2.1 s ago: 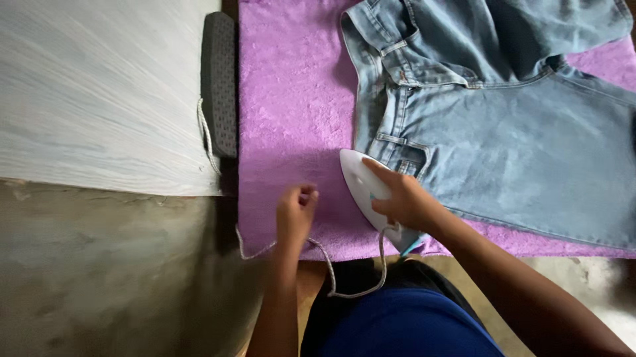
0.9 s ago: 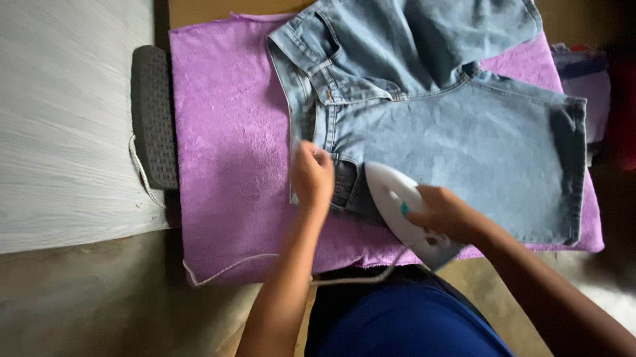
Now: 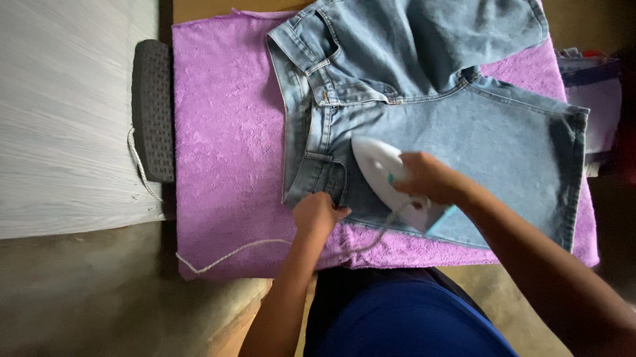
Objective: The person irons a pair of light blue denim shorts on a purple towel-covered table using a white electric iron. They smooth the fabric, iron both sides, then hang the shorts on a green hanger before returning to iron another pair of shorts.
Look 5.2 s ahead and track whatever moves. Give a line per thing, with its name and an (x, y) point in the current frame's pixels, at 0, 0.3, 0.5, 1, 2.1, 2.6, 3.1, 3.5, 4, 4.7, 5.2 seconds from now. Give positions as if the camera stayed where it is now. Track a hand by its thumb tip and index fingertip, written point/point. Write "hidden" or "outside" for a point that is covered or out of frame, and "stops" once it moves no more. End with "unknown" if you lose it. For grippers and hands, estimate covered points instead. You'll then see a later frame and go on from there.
white electric iron: (396, 183) (435, 210) (431, 207) (443, 210) (423, 187) (401, 170) (412, 168) (392, 152) (390, 153) (396, 151) (393, 139)
light blue denim shorts: (427, 117) (434, 119) (449, 121) (473, 131) (449, 119) (428, 101) (422, 100) (425, 93) stops
left hand: (350, 213)/(330, 215) (351, 214)/(333, 209) (353, 215)/(331, 207) (345, 213)/(329, 209) (319, 134)/(308, 131) (319, 116)/(313, 113) (314, 111)/(310, 110) (333, 102)/(316, 97) (332, 99)/(318, 87) (331, 111)/(318, 99) (314, 139)/(307, 145)
right hand: (398, 188)/(399, 179) (451, 223)/(434, 210) (453, 219)/(434, 211) (468, 221)/(446, 219) (425, 188)/(420, 179) (406, 174)/(403, 162) (410, 167)/(414, 161) (389, 152)/(394, 150) (385, 151)/(393, 151) (397, 156)/(397, 149) (397, 143)/(393, 133)

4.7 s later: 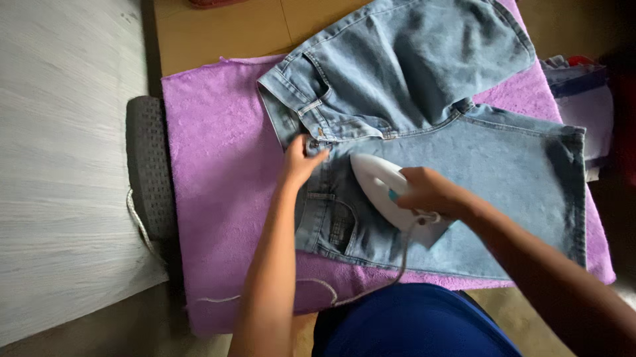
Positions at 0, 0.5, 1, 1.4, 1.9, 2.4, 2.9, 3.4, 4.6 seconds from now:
white electric iron: (397, 196) (394, 185) (392, 175) (381, 174) (352, 173) (359, 176) (357, 176) (407, 203) (416, 197)
left hand: (326, 154)/(312, 142) (312, 183)/(305, 188) (310, 184)/(303, 189) (309, 197)/(301, 198) (307, 196)/(302, 198) (308, 198)/(302, 201) (307, 198)/(300, 201) (306, 201)/(297, 201) (370, 174)/(360, 147)
right hand: (400, 203)/(399, 193) (398, 190)/(393, 178) (400, 178)/(388, 169) (397, 175)/(374, 164) (364, 177)/(346, 169) (365, 179)/(353, 164) (357, 175)/(360, 167) (402, 203)/(410, 197) (408, 194)/(415, 193)

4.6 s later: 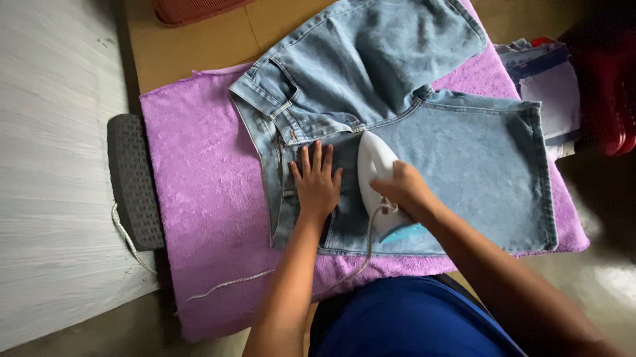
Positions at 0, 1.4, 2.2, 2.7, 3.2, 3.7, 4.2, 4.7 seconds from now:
white electric iron: (384, 188) (371, 199) (372, 193) (377, 197) (387, 194) (406, 208) (407, 224) (455, 233)
light blue denim shorts: (390, 132) (390, 136) (388, 135) (389, 136) (389, 135) (391, 138) (404, 138) (421, 142)
left hand: (341, 171)/(329, 146) (297, 180)/(284, 177) (285, 175)/(283, 179) (286, 176)/(284, 180) (286, 178)/(283, 181) (285, 184)/(272, 179) (346, 235)/(337, 238) (358, 246)/(345, 240)
right hand: (375, 186)/(384, 185) (373, 201)/(370, 189) (376, 202)/(367, 195) (380, 200)/(380, 190) (379, 191)/(382, 184) (406, 213)/(405, 202) (412, 229)/(411, 216) (471, 243)/(450, 232)

